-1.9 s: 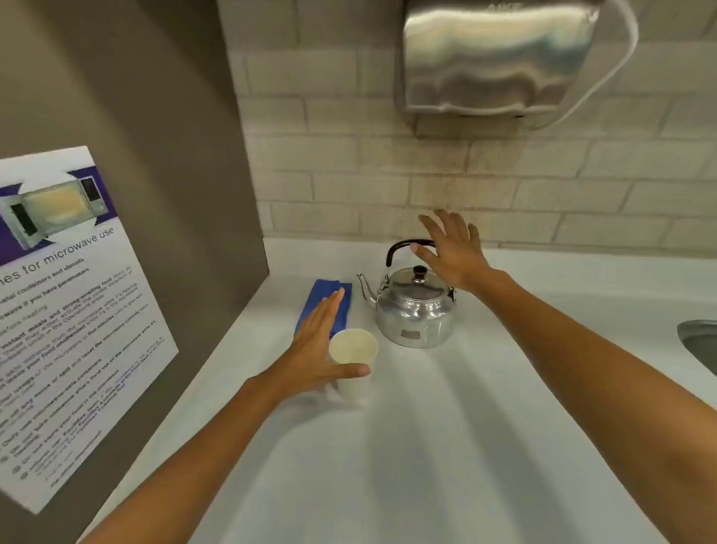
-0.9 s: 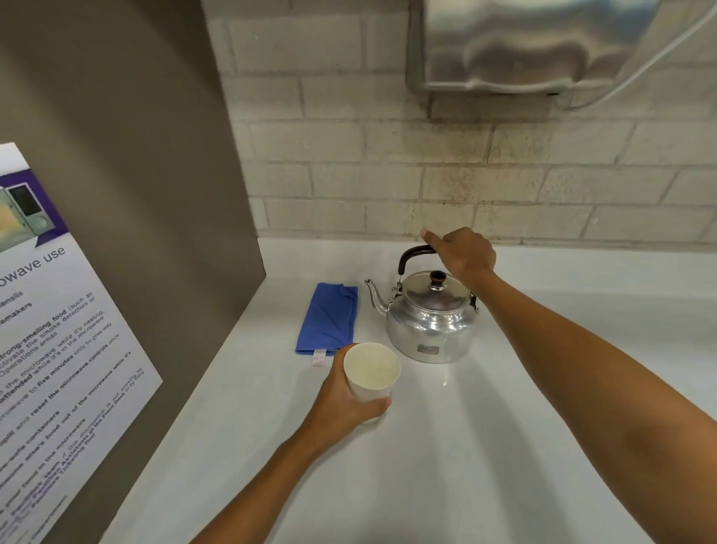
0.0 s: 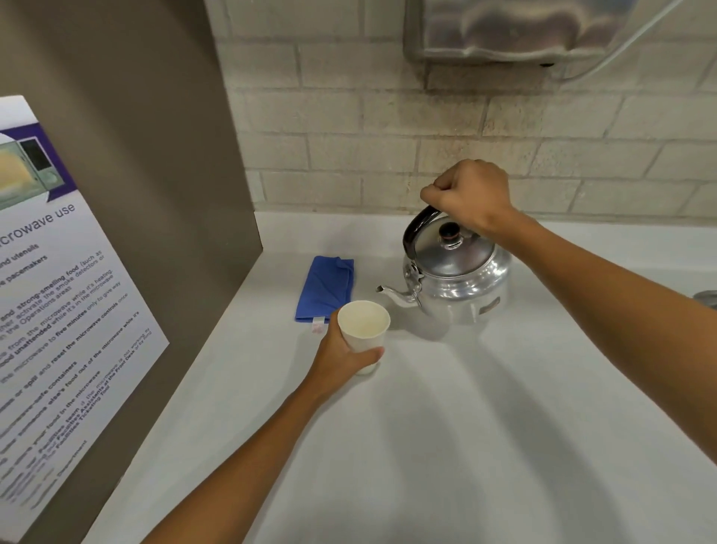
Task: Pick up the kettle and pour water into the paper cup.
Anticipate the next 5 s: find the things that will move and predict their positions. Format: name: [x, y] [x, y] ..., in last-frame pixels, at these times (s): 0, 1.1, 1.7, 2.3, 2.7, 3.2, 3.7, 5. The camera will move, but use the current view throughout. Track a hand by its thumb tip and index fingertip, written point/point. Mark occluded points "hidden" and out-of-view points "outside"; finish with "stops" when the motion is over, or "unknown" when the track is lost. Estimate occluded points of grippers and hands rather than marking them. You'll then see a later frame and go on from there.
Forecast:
silver kettle with black handle: [457, 275] [448, 266] [450, 262] [447, 259] [449, 259] [447, 253] [450, 251] [450, 281]
right hand: [431, 190]/[459, 207] [408, 201]/[428, 211] [405, 195]/[427, 208] [400, 197]/[424, 203] [401, 195]/[427, 203] [398, 190]/[424, 197] [400, 189]/[425, 196] [431, 195]/[455, 210]

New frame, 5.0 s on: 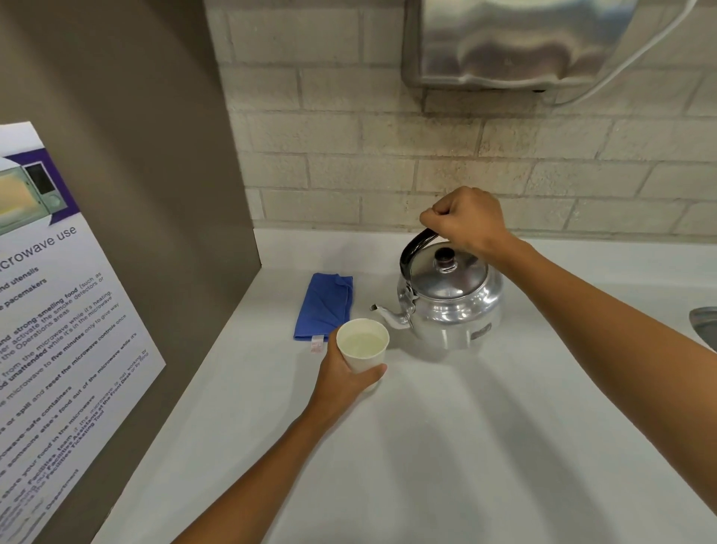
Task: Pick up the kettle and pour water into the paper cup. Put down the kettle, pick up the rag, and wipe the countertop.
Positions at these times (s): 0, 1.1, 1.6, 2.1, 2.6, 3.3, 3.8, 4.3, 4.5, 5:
silver kettle with black handle: [450, 301] [427, 298] stops
folded blue rag: [325, 306] [325, 306] [325, 306] [325, 306] [325, 306] [331, 308] [333, 323] [306, 353] [292, 412] [313, 448]
left hand: [385, 368]/[353, 327] [385, 369]/[355, 330] [385, 370]/[357, 331] [361, 393]/[342, 331] [326, 311]/[324, 286] [342, 321]/[337, 292] [341, 336]/[343, 303] [321, 355]/[315, 329] [303, 418]/[304, 380] [328, 444]/[321, 401]
right hand: [430, 215]/[454, 230] [435, 221]/[437, 240] [435, 226]/[437, 246] [424, 239]/[430, 225] [397, 368]/[398, 346] [393, 370]/[399, 343] stops

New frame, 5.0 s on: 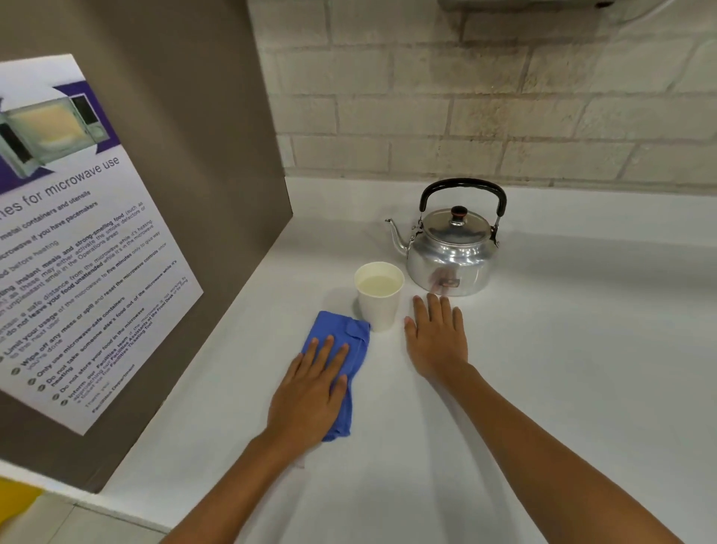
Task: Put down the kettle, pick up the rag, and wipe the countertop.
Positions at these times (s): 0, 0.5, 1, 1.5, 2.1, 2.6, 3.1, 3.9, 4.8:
folded blue rag: [328, 374] [374, 399] [393, 395] [418, 377] [443, 356] [470, 367] [487, 387] [436, 421] [321, 377]
left hand: [342, 372]/[337, 335] [406, 428]/[396, 385] [421, 400]/[412, 381] [338, 331]/[331, 301] [339, 336]/[330, 304] [340, 335]/[332, 304] [341, 337]/[334, 306] [340, 336]/[332, 307] [341, 368]/[319, 331]
right hand: [411, 318]/[420, 294] [435, 341]/[450, 314] [442, 339]/[452, 315] [380, 358]/[407, 326] [424, 351]/[411, 318] [450, 361]/[443, 325] [464, 373]/[463, 336] [405, 396]/[426, 360] [394, 367]/[386, 345]

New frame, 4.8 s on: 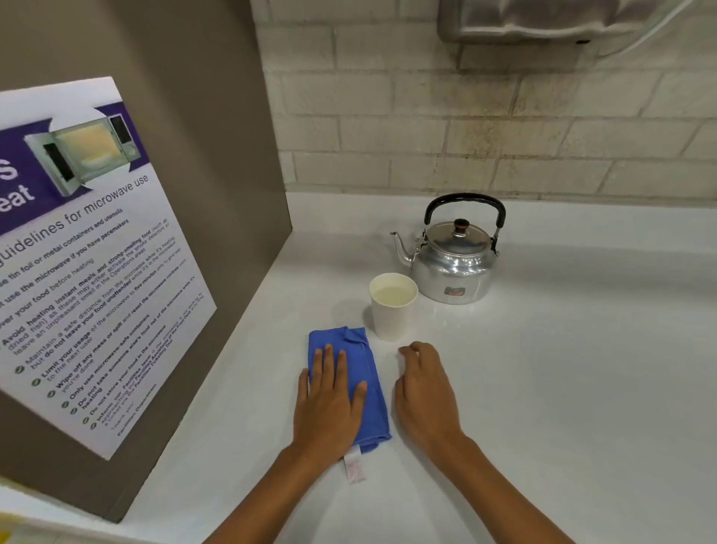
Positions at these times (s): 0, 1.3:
folded blue rag: [347, 387] [347, 272]
left hand: [360, 378]/[334, 342] [357, 266]/[350, 250]
right hand: [412, 374]/[402, 354] [421, 338]/[433, 309]

